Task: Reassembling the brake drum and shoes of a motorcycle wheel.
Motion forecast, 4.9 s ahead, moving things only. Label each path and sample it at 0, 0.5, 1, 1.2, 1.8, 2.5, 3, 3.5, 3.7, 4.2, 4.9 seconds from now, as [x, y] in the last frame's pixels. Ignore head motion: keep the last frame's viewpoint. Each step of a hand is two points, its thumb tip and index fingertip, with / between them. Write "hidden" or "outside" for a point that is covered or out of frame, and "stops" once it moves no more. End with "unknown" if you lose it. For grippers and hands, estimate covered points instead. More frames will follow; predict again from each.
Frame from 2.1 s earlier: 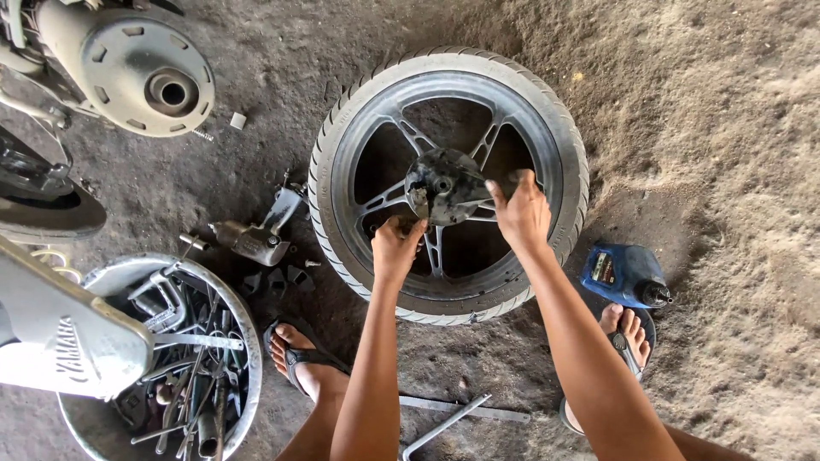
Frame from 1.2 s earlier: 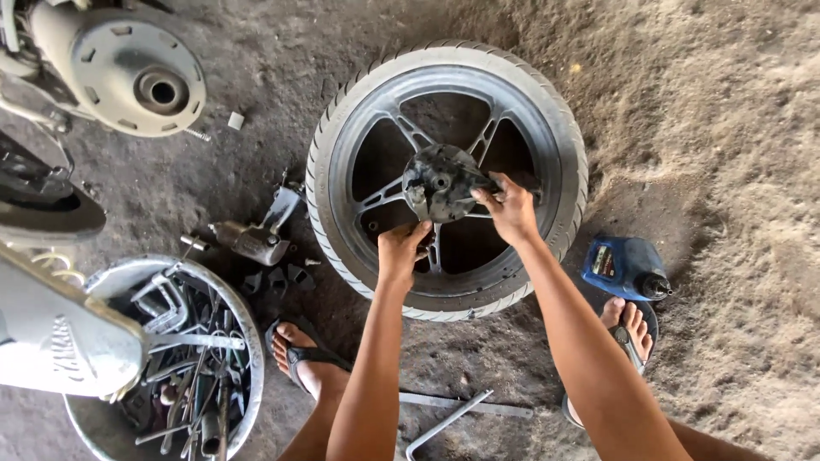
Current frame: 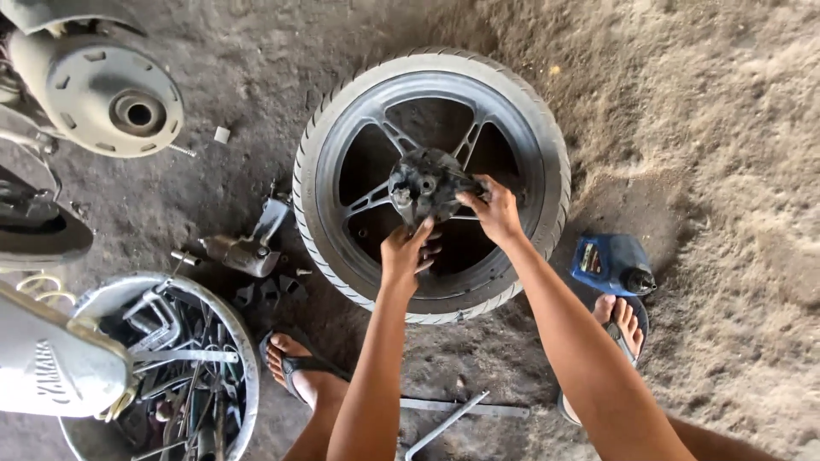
right hand: [458, 194]/[465, 180] [455, 195]/[465, 180] [459, 195]/[466, 183] [459, 195]/[467, 183] [458, 196]/[470, 181] [458, 197]/[466, 181] [458, 197]/[467, 184] [458, 196]/[467, 184] [460, 196]/[467, 183] [457, 195]/[465, 182] [441, 179]/[471, 184]

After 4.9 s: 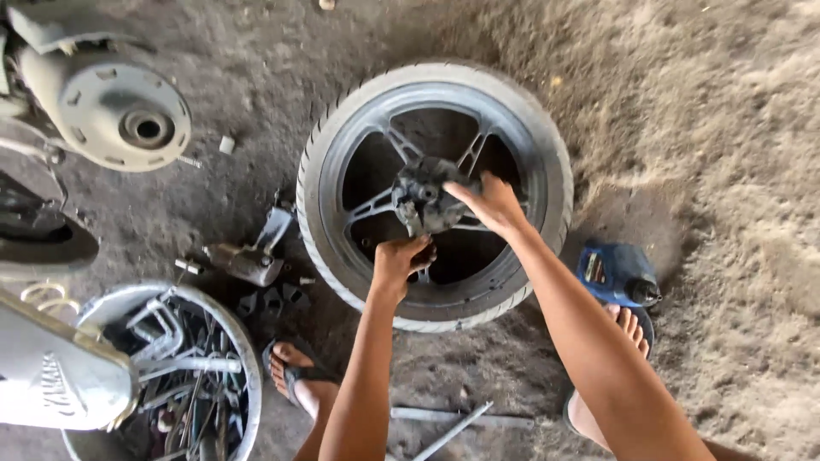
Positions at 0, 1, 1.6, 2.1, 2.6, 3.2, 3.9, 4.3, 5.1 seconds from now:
left hand: [429, 234]/[429, 246] [432, 209]/[433, 221] [446, 209]/[445, 220] [432, 246]/[440, 215] [432, 226]/[428, 232] [436, 247]/[438, 225] [434, 219]/[428, 225] [413, 217]/[432, 221] [437, 213]/[440, 219]
right hand: [445, 187]/[475, 192] [422, 185]/[451, 154] [420, 187]/[449, 157] [421, 184]/[449, 155] [424, 186]/[449, 156] [424, 189]/[451, 158] [426, 182]/[455, 153] stops

